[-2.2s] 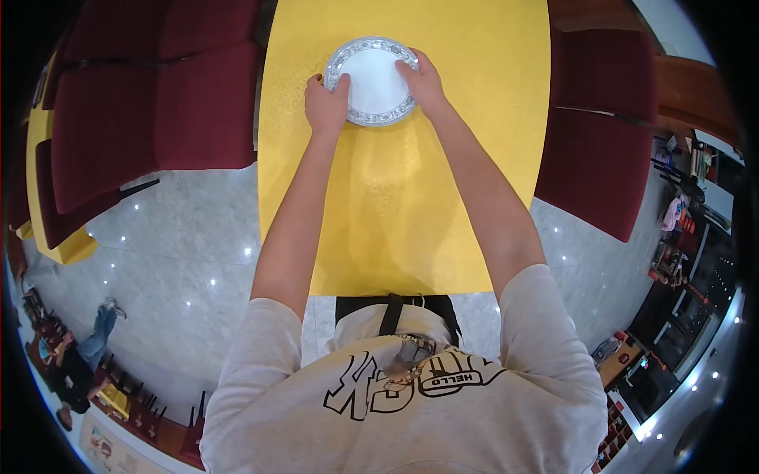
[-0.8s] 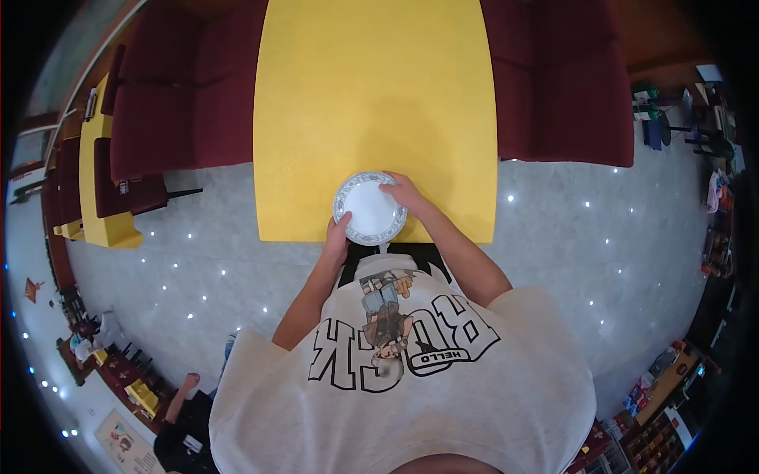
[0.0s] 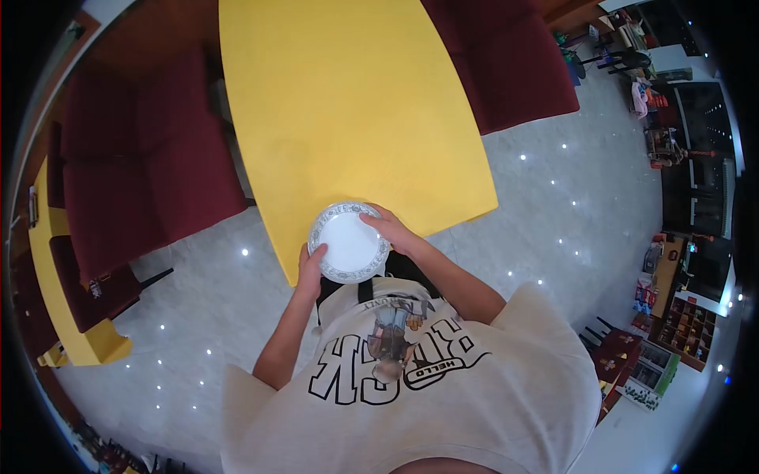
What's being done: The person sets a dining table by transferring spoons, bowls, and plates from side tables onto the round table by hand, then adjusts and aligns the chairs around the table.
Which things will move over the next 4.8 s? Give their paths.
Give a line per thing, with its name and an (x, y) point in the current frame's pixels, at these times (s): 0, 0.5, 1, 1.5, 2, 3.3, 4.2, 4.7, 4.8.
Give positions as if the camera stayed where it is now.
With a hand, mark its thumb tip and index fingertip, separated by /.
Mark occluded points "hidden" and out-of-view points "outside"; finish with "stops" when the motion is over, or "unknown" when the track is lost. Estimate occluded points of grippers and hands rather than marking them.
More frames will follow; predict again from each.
stack of white plates with patterned rims: (350, 242) (401, 297) (456, 371) (453, 378) (521, 407) (572, 419) (614, 398) (616, 398) (618, 394)
left hand: (324, 245)/(322, 236) (351, 258)/(350, 246) (432, 305)/(433, 296) (444, 314)/(443, 311) (501, 357)/(495, 351) (561, 396)/(555, 390) (603, 381)/(599, 377) stops
right hand: (361, 218)/(357, 210) (398, 267)/(399, 253) (433, 345)/(437, 339) (426, 351)/(426, 350) (475, 386)/(469, 385) (541, 410)/(535, 410) (595, 394)/(591, 392) (600, 394)/(597, 392) (602, 391)/(599, 389)

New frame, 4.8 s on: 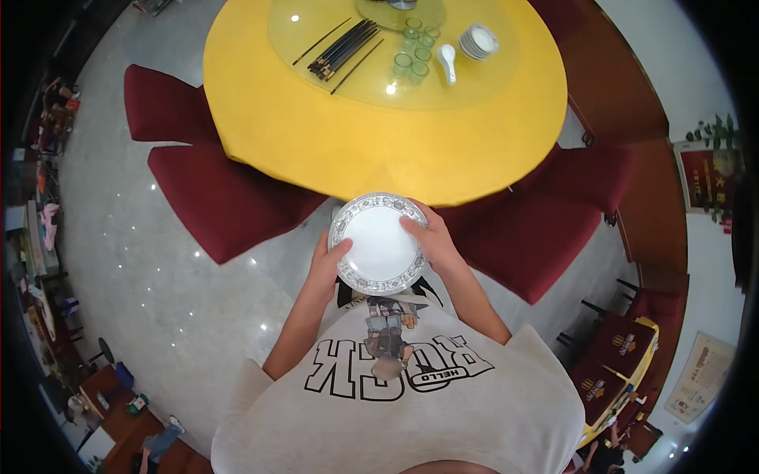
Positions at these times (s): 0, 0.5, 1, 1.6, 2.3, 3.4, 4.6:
stack of white plates with patterned rims: (378, 243) (336, 77) (340, 18) (341, 13) (342, 15) (337, 3) (337, 3)
left hand: (350, 239)/(349, 228) (312, 67)/(313, 69) (322, 10)/(320, 12) (326, 3)/(324, 7) (327, 6)/(324, 12) (349, 87)/(345, 87) (406, 317)/(409, 311)
right hand: (401, 218)/(401, 203) (351, 56)/(358, 56) (352, 3)/(356, 4) outside (355, 1)/outside (402, 96)/(403, 92) (438, 324)/(439, 316)

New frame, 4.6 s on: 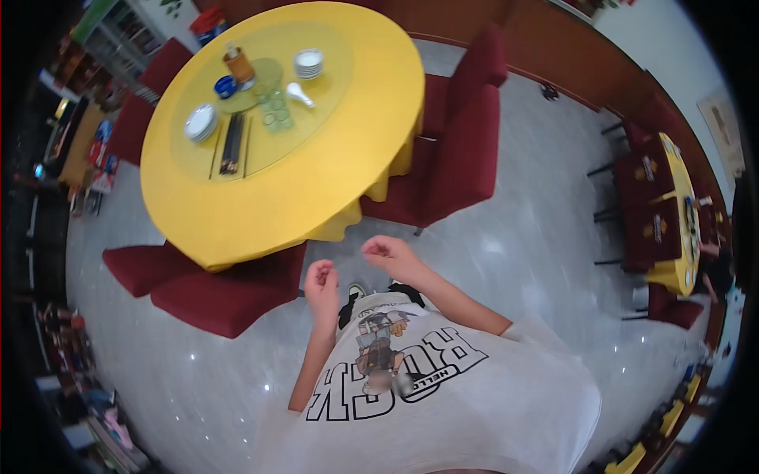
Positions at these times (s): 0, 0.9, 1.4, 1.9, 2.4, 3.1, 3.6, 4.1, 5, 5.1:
dark red upholstered chair: (145, 268) (145, 268) (145, 268) (145, 268) (145, 268) (145, 258) (151, 257) (148, 261) (148, 300) (149, 298)
left hand: (336, 270)/(334, 264) (281, 321)/(278, 318) (229, 378)/(227, 374) (199, 393)/(196, 390) (145, 361)/(145, 359) (110, 275)/(104, 261) (116, 268)/(115, 258) (111, 274)/(113, 270) (109, 308)/(110, 303) (109, 308)/(110, 303)
right hand: (367, 259)/(364, 253) (317, 283)/(312, 279) (227, 348)/(223, 345) (193, 371)/(192, 367) (136, 333)/(137, 331) (128, 288)/(125, 268) (129, 287)/(123, 269) (126, 296)/(125, 282) (125, 332)/(120, 317) (126, 333)/(121, 317)

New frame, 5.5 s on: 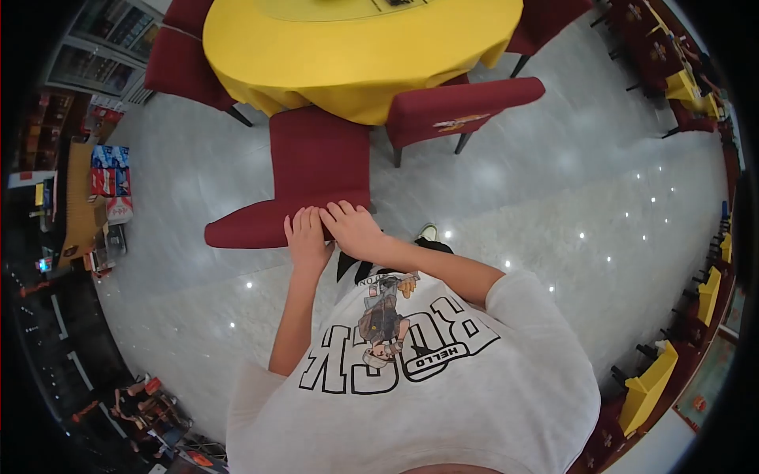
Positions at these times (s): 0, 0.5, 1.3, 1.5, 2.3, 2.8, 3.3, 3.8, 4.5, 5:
dark red upholstered chair: (306, 196) (315, 190) (320, 183) stops
dark red upholstered chair: (451, 113) (451, 113) (461, 106) (456, 103) (458, 151) (466, 175) (469, 174) (509, 169) (523, 92) (523, 92)
left hand: (328, 239)/(319, 209) (332, 225)/(331, 197) (437, 114)/(440, 82) (438, 112)/(438, 84) (443, 177)/(444, 152) (445, 209)/(449, 182) (459, 219)/(455, 178) (561, 180)/(557, 161) (604, 89)/(603, 89) (601, 49)/(600, 49)
right hand: (338, 235)/(322, 211) (416, 201)/(413, 188) (504, 107)/(492, 75) (500, 101)/(489, 79) (507, 162)/(501, 146) (511, 196)/(504, 175) (513, 195)/(508, 176) (573, 186)/(568, 178) (610, 107)/(606, 101) (612, 67)/(608, 64)

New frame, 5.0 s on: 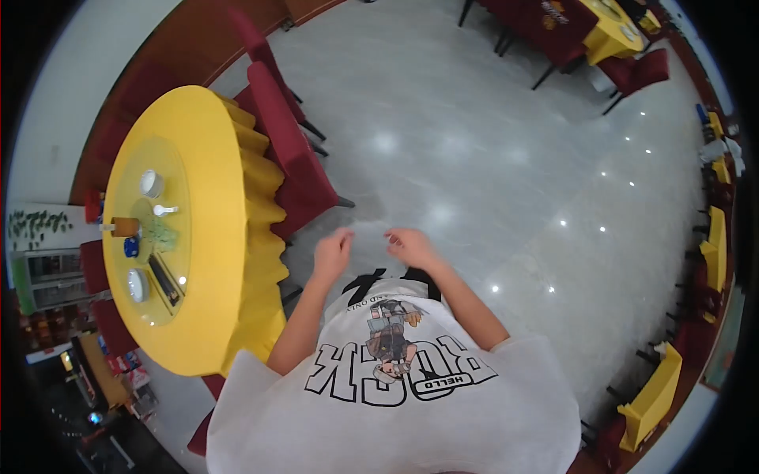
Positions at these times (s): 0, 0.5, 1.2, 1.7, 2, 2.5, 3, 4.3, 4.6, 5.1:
dark red upholstered chair: (291, 154) (291, 154) (326, 169) (314, 173) (298, 173) (318, 159) (331, 146) stops
left hand: (349, 241)/(352, 235) (302, 146)/(272, 132) (293, 126)/(262, 120) (290, 141)/(272, 141) (293, 139)/(282, 141) (332, 115)/(319, 116) (344, 106)/(329, 106) (264, 25)/(236, 31) (261, 35)/(241, 42) (261, 35)/(239, 38)
right hand: (389, 250)/(387, 237) (346, 159)/(341, 150) (276, 79)/(250, 84) (274, 82)/(254, 98) (271, 82)/(258, 98) (303, 61)/(290, 74) (316, 53)/(300, 66) (262, 11)/(243, 13) (252, 20)/(235, 25) (250, 22)/(237, 26)

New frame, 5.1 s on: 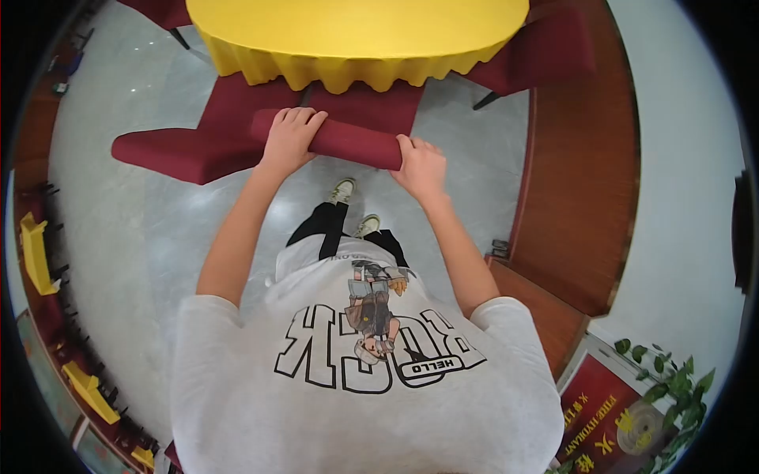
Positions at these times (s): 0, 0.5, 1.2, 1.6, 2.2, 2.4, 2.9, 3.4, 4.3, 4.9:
dark red upholstered chair: (350, 130) (348, 134) (336, 166) (336, 181) (347, 179) (353, 179) (293, 148) stops
left hand: (312, 149)/(326, 114) (290, 144)/(303, 118) (273, 196)/(277, 177) (270, 199)/(286, 175) (382, 235)/(403, 205) (389, 237)/(411, 204) (546, 207)/(554, 197) (565, 147)/(566, 141) (591, 52)/(577, 31) (590, 60)/(582, 43)
right hand: (396, 166)/(402, 140) (395, 170)/(402, 146) (375, 219)/(381, 200) (375, 223)/(378, 201) (409, 233)/(414, 213) (433, 242)/(431, 224) (545, 219)/(545, 209) (584, 165)/(582, 158) (600, 55)/(597, 40) (582, 26)/(575, 17)

